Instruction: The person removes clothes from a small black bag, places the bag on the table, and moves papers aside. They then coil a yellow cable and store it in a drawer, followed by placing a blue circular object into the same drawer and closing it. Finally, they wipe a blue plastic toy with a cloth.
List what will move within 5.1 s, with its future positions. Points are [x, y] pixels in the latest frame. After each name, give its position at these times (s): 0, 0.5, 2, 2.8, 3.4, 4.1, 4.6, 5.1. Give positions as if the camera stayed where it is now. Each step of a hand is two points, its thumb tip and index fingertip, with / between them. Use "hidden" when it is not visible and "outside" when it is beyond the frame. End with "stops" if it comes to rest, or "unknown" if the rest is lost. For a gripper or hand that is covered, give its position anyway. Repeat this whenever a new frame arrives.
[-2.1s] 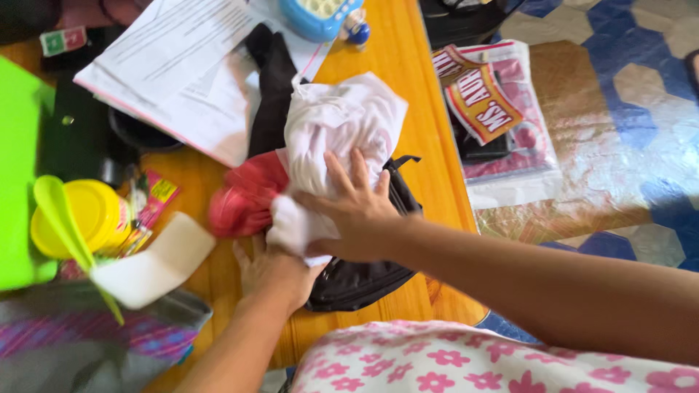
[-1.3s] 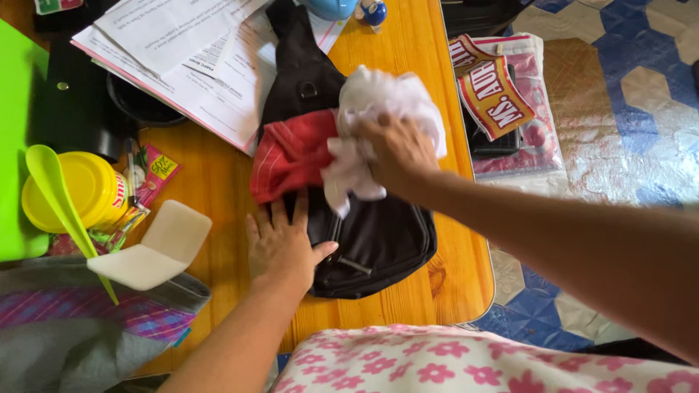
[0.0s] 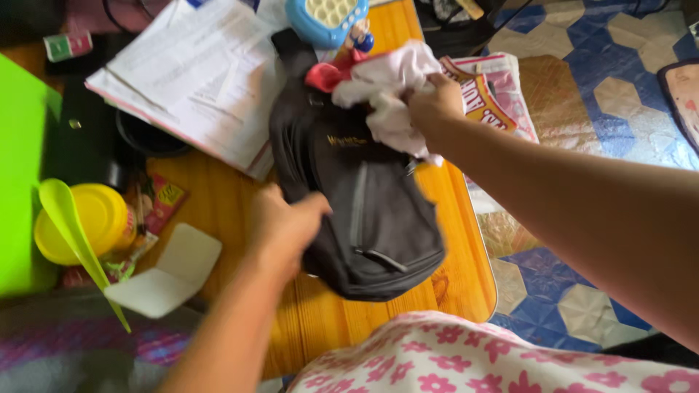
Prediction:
white and red cloth: [384, 93] [492, 90] [492, 90] [492, 90] [492, 90] [478, 111] [366, 139] [374, 80]
black sling bag: [358, 196] [285, 109] [461, 167] [510, 153] [581, 92] [501, 117] stops
stack of printed papers: [191, 82] [191, 82] [191, 82] [191, 82] [191, 82] [191, 82] [229, 65] [295, 168]
left hand: [324, 205]/[309, 196] [182, 15]/[198, 7] [305, 162]/[263, 146] [422, 50]/[409, 39] [564, 30]/[494, 31] [366, 101]/[351, 92] [240, 115]/[246, 119] [362, 242]/[368, 248]
right hand: [399, 89]/[418, 75] [424, 74]/[366, 115] [548, 154]/[528, 139] [594, 162]/[571, 151] [686, 89]/[680, 74] [407, 143]/[419, 88] [383, 200]/[381, 157] [409, 96]/[419, 66]

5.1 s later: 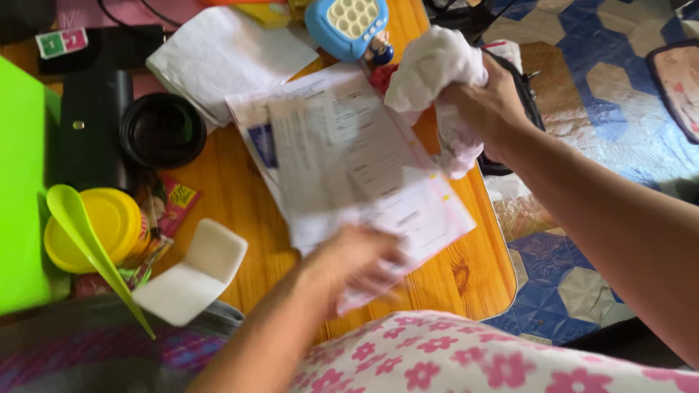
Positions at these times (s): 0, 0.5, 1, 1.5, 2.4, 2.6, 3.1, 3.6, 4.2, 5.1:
white and red cloth: [437, 87] [399, 180] [291, 153] [236, 49] [227, 52] stops
stack of printed papers: [349, 180] [347, 196] [347, 196] [347, 196] [374, 206] [380, 204] [352, 142] [320, 74] [373, 165] [405, 198]
left hand: [389, 244]/[393, 249] [326, 256]/[311, 202] [336, 257]/[318, 211] [320, 217]/[283, 181] [322, 210]/[298, 222] [334, 210]/[319, 199] [302, 194]/[281, 170] [318, 178]/[290, 142] [325, 201]/[309, 192] [234, 118]/[219, 108]
right hand: [436, 94]/[444, 62] [410, 244]/[403, 200] [331, 205]/[306, 167] [330, 98]/[339, 61] [422, 167]/[416, 149] [437, 170]/[436, 152] [432, 130]/[443, 99] [428, 141]/[423, 139] [440, 180]/[434, 175] [334, 91]/[356, 74]

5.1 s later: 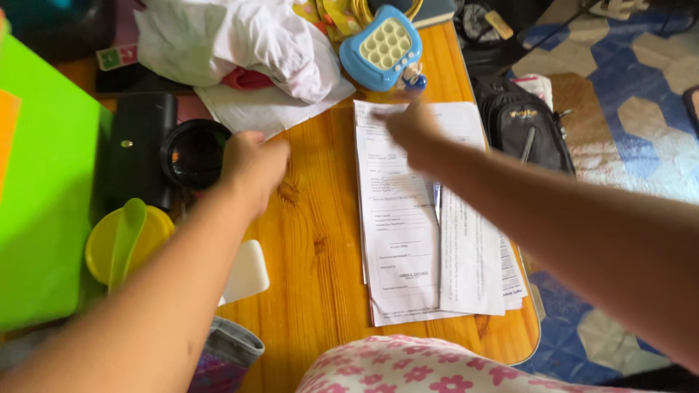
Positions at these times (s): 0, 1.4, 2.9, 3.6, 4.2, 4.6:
white and red cloth: [235, 46] [235, 46] [297, 89] [408, 135] [420, 127] [382, 121]
coiled yellow cable: [388, 9] outside [272, 143] [366, 116] [348, 30] [361, 140]
left hand: [279, 143]/[265, 133] [410, 24]/outside [274, 78]/[290, 80] [363, 80]/[365, 56] outside [315, 95]/[338, 105]
right hand: [374, 119]/[394, 102] [421, 130]/[429, 119] [248, 101]/[233, 42] [389, 74]/[382, 39] [426, 66]/[397, 44] [385, 84]/[371, 58]

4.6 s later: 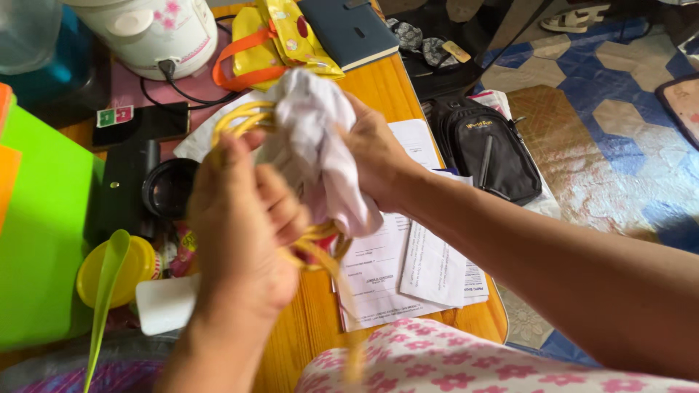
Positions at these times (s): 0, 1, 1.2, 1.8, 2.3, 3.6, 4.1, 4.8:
white and red cloth: [317, 158] [313, 193] [303, 218] [303, 218] hidden hidden hidden hidden
coiled yellow cable: [278, 180] [229, 186] [225, 188] outside outside outside hidden outside
left hand: [226, 144]/[256, 150] [146, 177]/[188, 205] [128, 170]/[180, 188] outside/[683, 236] outside outside unknown
right hand: [309, 126]/[300, 103] [313, 123]/[316, 139] [333, 141]/[315, 169] outside outside outside unknown

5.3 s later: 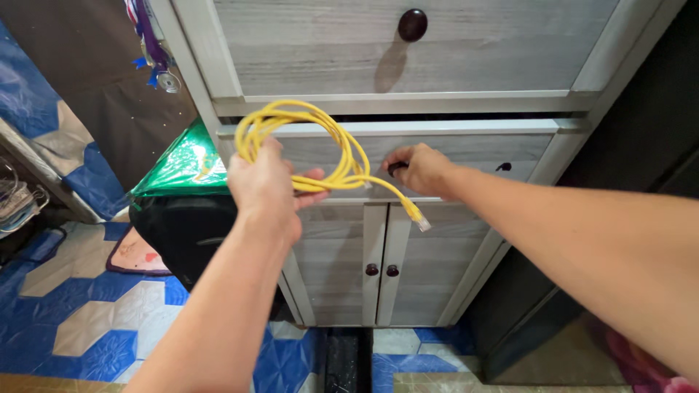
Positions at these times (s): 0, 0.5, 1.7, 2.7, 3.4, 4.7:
coiled yellow cable: [303, 147] [268, 138] [261, 115] [241, 118] [340, 131] [392, 95]
gray drawer with dark knob: [393, 164] [387, 234] [402, 208] stops
round blue AXA pouch: hidden [433, 140] [434, 131] [445, 126] [455, 83] [455, 83]
left hand: [274, 139]/[271, 144] [236, 126]/[244, 133] [229, 116]/[244, 120] [226, 110]/[236, 116] [318, 198]/[308, 191] [312, 143]/[313, 151]
right hand: [396, 175]/[386, 170] [390, 253]/[381, 240] [493, 143]/[523, 116] [502, 107]/[515, 91] [394, 133]/[403, 126] [440, 101]/[436, 117]

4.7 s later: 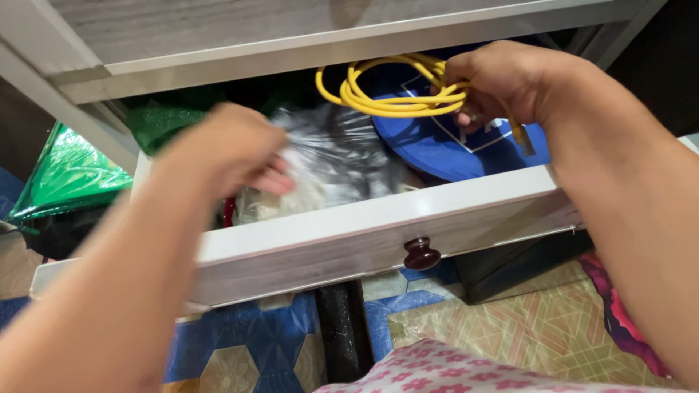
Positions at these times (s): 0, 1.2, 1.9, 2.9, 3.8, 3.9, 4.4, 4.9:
coiled yellow cable: [399, 87] [314, 142] [312, 143] [312, 143] [312, 143] [312, 143] [312, 143] hidden
round blue AXA pouch: [459, 126] [459, 126] [459, 126] [453, 99] [467, 107] [468, 108] [447, 101] [282, 95]
crinkled clear plastic bag: [322, 164] [369, 176] [312, 177] [272, 167] [272, 167] [272, 167] [272, 167] hidden
left hand: [279, 140]/[280, 148] [354, 182]/[350, 196] [291, 147]/[283, 129] [410, 115]/[368, 109] [416, 126]/[377, 112] [420, 125]/[377, 111] [362, 84]/[356, 92] [199, 118]/[147, 106]
right hand: [445, 74]/[438, 95] [346, 114]/[345, 116] [406, 155]/[395, 138] [477, 126]/[487, 115] [491, 126]/[513, 101] [484, 137]/[503, 108] [490, 97]/[502, 78] [376, 85]/[384, 72]

